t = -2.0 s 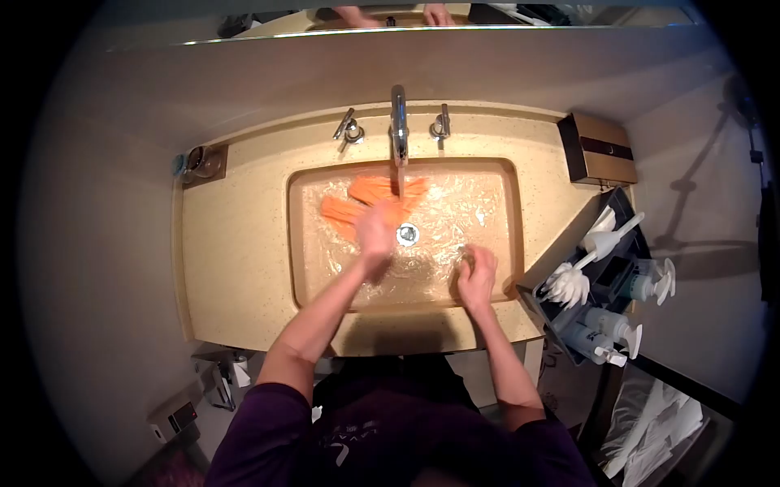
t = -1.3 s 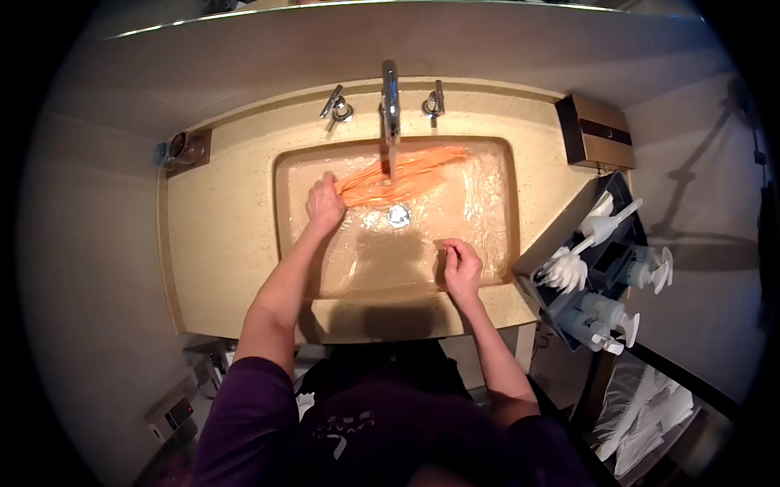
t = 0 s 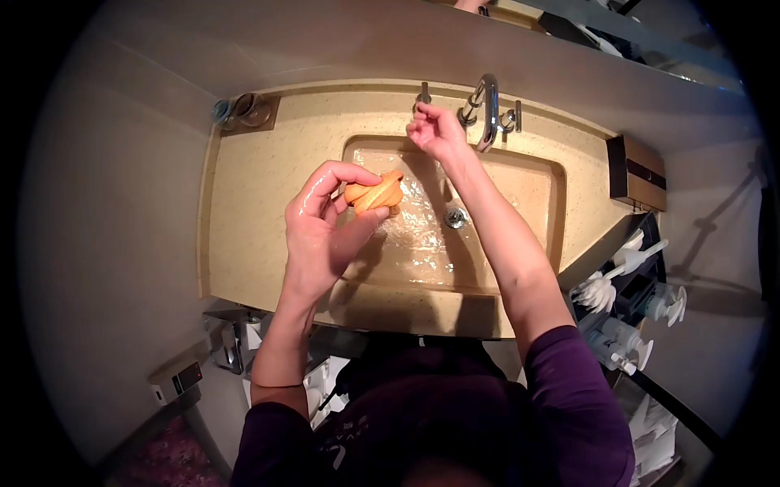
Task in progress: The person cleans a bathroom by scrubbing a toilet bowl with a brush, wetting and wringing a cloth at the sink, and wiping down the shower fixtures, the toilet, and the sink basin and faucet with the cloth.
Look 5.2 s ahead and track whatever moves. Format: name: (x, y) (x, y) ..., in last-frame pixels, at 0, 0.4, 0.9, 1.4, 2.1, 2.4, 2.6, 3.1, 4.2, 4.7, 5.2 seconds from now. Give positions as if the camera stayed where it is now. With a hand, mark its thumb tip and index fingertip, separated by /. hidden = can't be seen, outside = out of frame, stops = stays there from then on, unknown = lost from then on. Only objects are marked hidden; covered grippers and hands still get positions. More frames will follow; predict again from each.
orange cleaning cloth: (375, 194) (416, 228) (450, 239) (440, 240) (438, 243) (446, 223) (444, 225) (430, 230) (471, 263) (450, 253) (424, 241)
left hand: (382, 211)/(373, 182) (413, 260)/(408, 237) (429, 220)/(438, 211) (462, 205)/(458, 198) (410, 172)/(453, 175) (436, 181)/(440, 169) (450, 177)/(458, 171) (434, 198)/(438, 193) (470, 266)/(472, 264) (439, 250)/(452, 229) (468, 214)/(457, 230)
right hand: (419, 105)/(419, 106) (436, 206)/(409, 227) (479, 227)/(453, 219) (433, 255)/(424, 249) (448, 245)/(415, 245) (462, 223)/(441, 215) (440, 234)/(430, 242) (434, 248)/(446, 227) (464, 225)/(443, 227) (438, 254)/(418, 251) (392, 314)/(391, 303)

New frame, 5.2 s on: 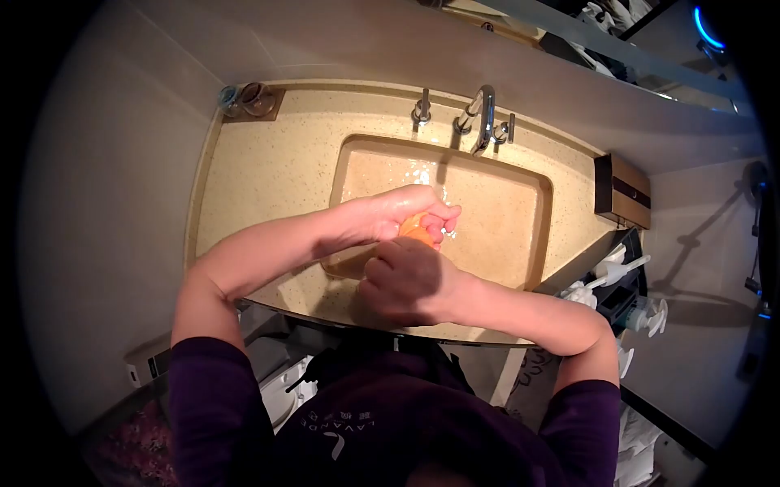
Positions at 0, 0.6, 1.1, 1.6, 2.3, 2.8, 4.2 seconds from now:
orange cleaning cloth: (417, 230) (411, 245) (410, 241) (441, 223) (423, 238) (410, 249) (448, 275)
left hand: (459, 210)/(449, 224) (447, 220)/(431, 234) (430, 206)/(440, 235) (443, 221)/(443, 209) (432, 234)/(443, 232) (459, 238)/(448, 251) (441, 255)/(447, 257)
right hand: (383, 298)/(383, 286) (372, 285)/(376, 275) (434, 248)/(423, 233) (476, 214)/(461, 215) (421, 251)/(408, 246) (376, 306)/(382, 296) (487, 235)/(480, 224)

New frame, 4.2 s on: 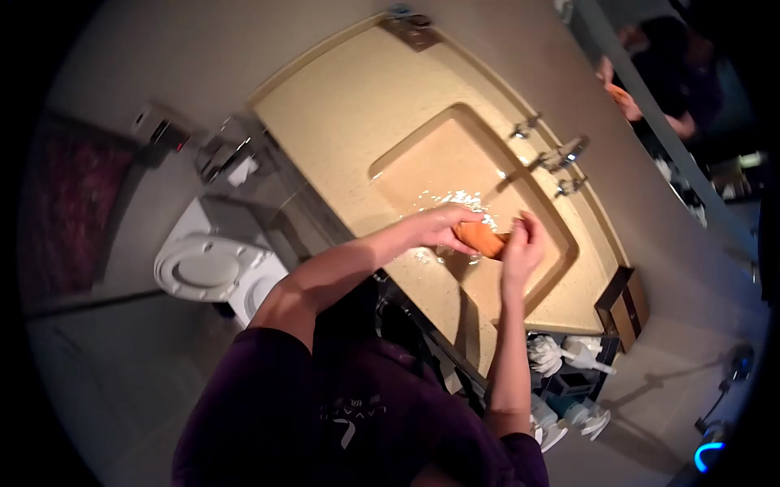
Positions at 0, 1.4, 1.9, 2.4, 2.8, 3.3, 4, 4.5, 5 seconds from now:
orange cleaning cloth: (480, 239) (248, 428) (220, 445) (232, 448) (216, 462) (228, 430) (222, 343) (223, 341) (235, 394)
frosted glass door with chrome bar handle: (134, 377) (134, 377) (134, 377) (134, 377) (134, 377) (134, 377) outside outside outside
left hand: (490, 216)/(490, 225) (268, 418)/(252, 409) (216, 436)/(225, 431) (238, 446)/(228, 434) (215, 476)/(195, 456) outside outside outside outside
right hand: (532, 230)/(531, 221) (246, 440)/(226, 436) (207, 452)/(201, 449) (239, 464)/(220, 449) (210, 459)/(217, 447) (210, 425)/(206, 416) (202, 326)/(201, 325) (200, 325)/(207, 335) (211, 388)/(224, 395)

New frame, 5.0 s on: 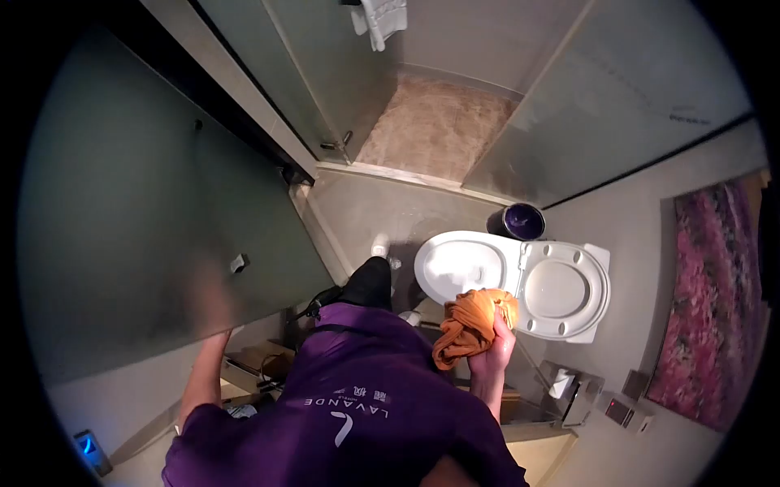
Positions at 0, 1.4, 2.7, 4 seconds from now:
orange cleaning cloth: (473, 324) (396, 40) outside (596, 5)
frosted glass door with chrome bar handle: (165, 219) (273, 66) hidden hidden
left hand: (226, 288)/(216, 267) (330, 80)/(328, 85) outside (604, 2)/(607, 3)
right hand: (502, 309)/(483, 294) (396, 28)/(402, 33) outside (599, 17)/(605, 20)

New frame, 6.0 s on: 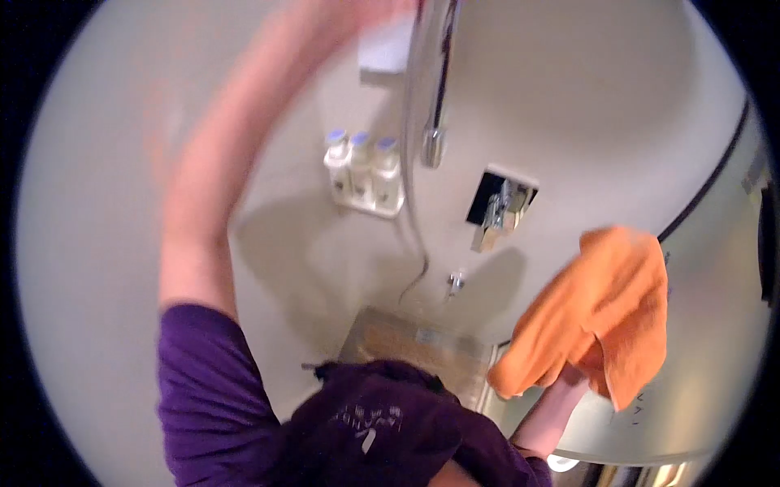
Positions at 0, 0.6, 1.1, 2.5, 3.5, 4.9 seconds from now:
orange cleaning cloth: hidden (563, 176) (524, 213) (584, 212) outside (637, 236)
chrome handheld shower head with hose: hidden (546, 244) (572, 177) (552, 258) outside hidden

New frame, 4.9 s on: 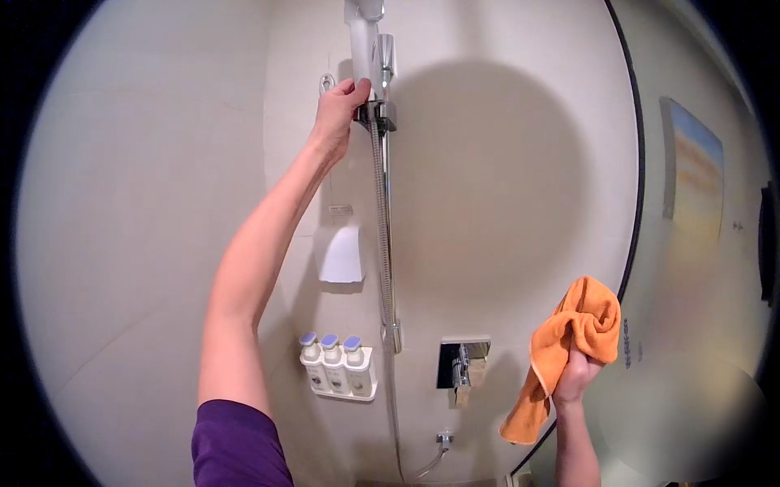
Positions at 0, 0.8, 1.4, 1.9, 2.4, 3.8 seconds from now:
orange cleaning cloth: (573, 338) (501, 365) (478, 352) (485, 355) (484, 367) (494, 359)
left hand: (372, 79)/(376, 92) (384, 350)/(379, 340) (402, 443)/(403, 440) (405, 455)/(406, 454) (401, 476)/(400, 472) outside
right hand: (574, 334)/(582, 312) (491, 368)/(489, 349) (481, 348)/(476, 340) (495, 355)/(488, 343) (492, 381)/(487, 373) (481, 373)/(483, 353)

